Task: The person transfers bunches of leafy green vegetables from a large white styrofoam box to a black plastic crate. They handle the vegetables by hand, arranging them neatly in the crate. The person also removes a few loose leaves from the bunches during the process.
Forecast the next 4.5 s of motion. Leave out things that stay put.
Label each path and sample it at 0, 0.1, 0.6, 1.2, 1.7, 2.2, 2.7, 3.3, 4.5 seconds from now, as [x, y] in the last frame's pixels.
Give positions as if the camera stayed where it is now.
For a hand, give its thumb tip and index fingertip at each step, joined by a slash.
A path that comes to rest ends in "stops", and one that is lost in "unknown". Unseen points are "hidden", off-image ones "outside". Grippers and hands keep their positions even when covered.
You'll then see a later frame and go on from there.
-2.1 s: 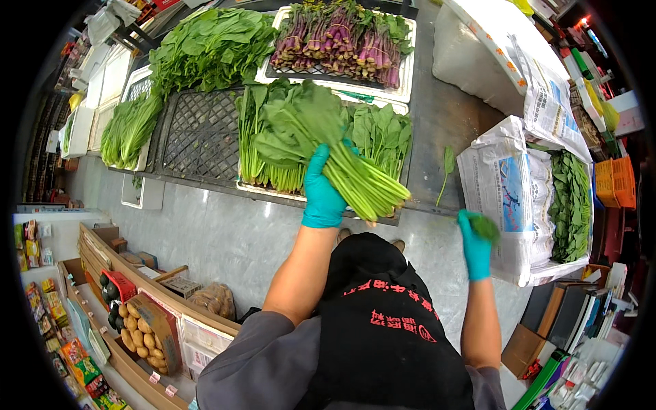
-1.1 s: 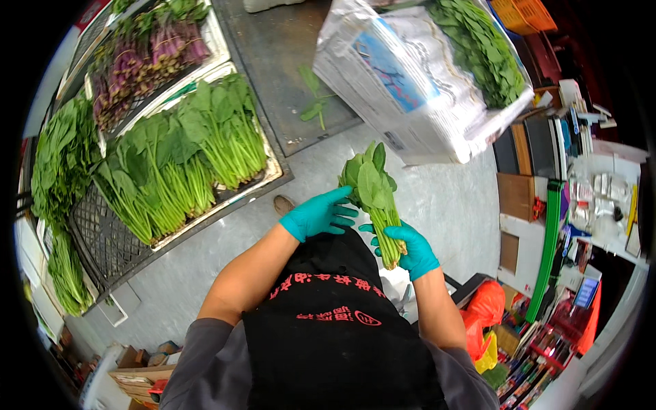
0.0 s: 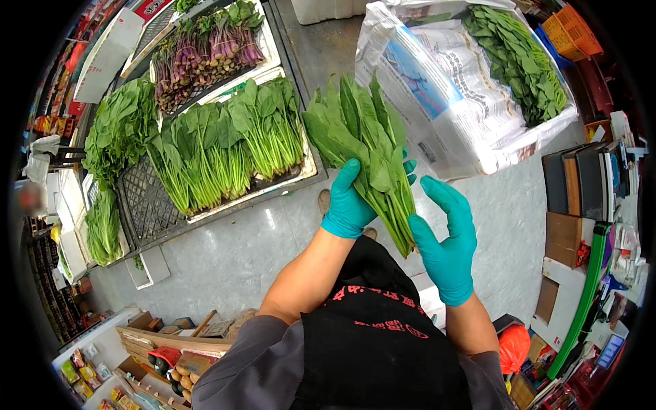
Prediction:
bunch of leafy greens: [374, 159] [367, 150] [315, 84] [259, 70] [254, 71] [263, 76] [262, 74] [292, 96] [294, 102]
large long-stemmed green leaf: hidden hidden hidden hidden [259, 26] [257, 13] outside [256, 84] [259, 95]
thin green leaf scrap: hidden hidden hidden hidden hidden hidden [409, 101] [406, 54] [356, 95]
left hand: [350, 158]/[388, 138] [348, 150]/[380, 129] [297, 82]/[327, 72] [232, 71]/[273, 50] [234, 79]/[272, 55] [238, 73]/[278, 49] [241, 71]/[276, 54] [277, 94]/[305, 82] [284, 101]/[307, 90]
right hand: [409, 221]/[429, 185] [396, 204]/[413, 166] [360, 156]/[357, 133] [352, 84]/[360, 66] [288, 87]/[288, 68] [296, 89]/[294, 78] [303, 90]/[302, 70] [324, 32]/[321, 29] [319, 120]/[323, 111]

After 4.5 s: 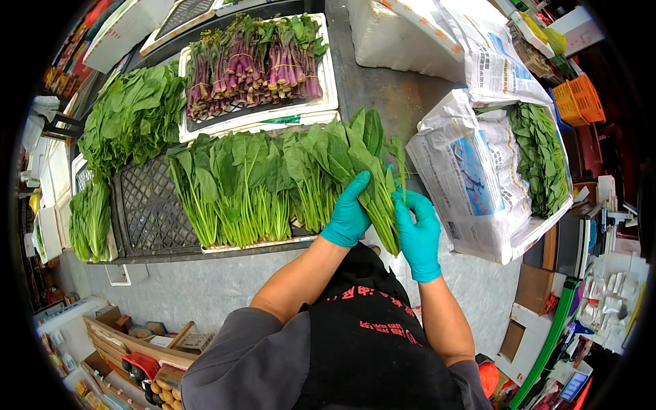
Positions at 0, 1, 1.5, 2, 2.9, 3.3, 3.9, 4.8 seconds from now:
bunch of leafy greens: [369, 174] [400, 248] [393, 296] [386, 319] [298, 173] [293, 170] [295, 187] [278, 183]
left hand: [364, 174]/[380, 163] [404, 241]/[413, 246] [357, 281]/[347, 282] [283, 235]/[284, 220] [280, 216]/[289, 192] [265, 195]/[273, 176] [300, 163]/[296, 133] [311, 274]/[319, 256]
right hand: [398, 206]/[401, 196] [394, 290]/[407, 256] [390, 317]/[387, 309] [392, 335]/[385, 325] [292, 214]/[312, 171] [286, 218]/[309, 179] [300, 229]/[309, 203] [333, 254]/[336, 237]

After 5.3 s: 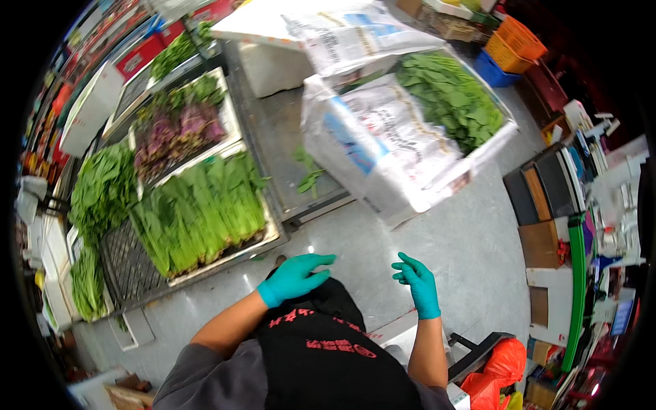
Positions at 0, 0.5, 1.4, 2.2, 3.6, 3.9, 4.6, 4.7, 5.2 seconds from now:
bunch of leafy greens: [430, 66] [430, 66] [430, 66] [426, 63] [437, 51] [441, 43] outside outside [382, 109]
narrow yellow-green leaf: hidden hidden hidden hidden hidden hidden [433, 22] [428, 32] [359, 97]
left hand: [326, 275]/[332, 259] [373, 175]/[382, 161] [404, 149]/[402, 131] [391, 155]/[384, 147] [394, 158]/[383, 148] [396, 157]/[384, 146] [398, 147]/[383, 138] [401, 123]/[381, 116] [333, 152]/[332, 136]
right hand: [404, 266]/[401, 254] [492, 226]/[489, 219] [450, 63]/[445, 55] [427, 65]/[423, 61] [457, 61]/[426, 46] [455, 45]/[430, 39] outside outside [417, 80]/[377, 80]

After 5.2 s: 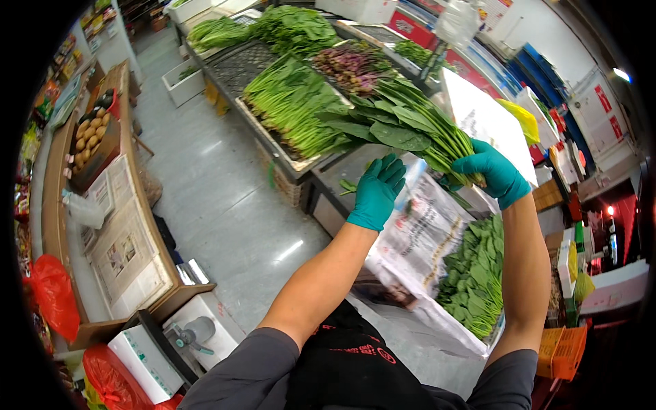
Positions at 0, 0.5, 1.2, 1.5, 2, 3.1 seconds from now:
bunch of leafy greens: [415, 128] [373, 102] [442, 107] [439, 104] [345, 146] [360, 112]
narrow yellow-green leaf: [433, 171] [350, 152] [358, 166] [374, 157] hidden hidden
left hand: [380, 162]/[393, 158] [357, 167]/[339, 139] [360, 176]/[355, 177] [363, 149]/[366, 160] [338, 128]/[360, 145] [295, 96]/[301, 106]
right hand: [458, 162]/[443, 147] [418, 133]/[404, 125] [469, 144]/[460, 140] [450, 140]/[447, 146] [316, 177]/[361, 164] [322, 130]/[352, 139]

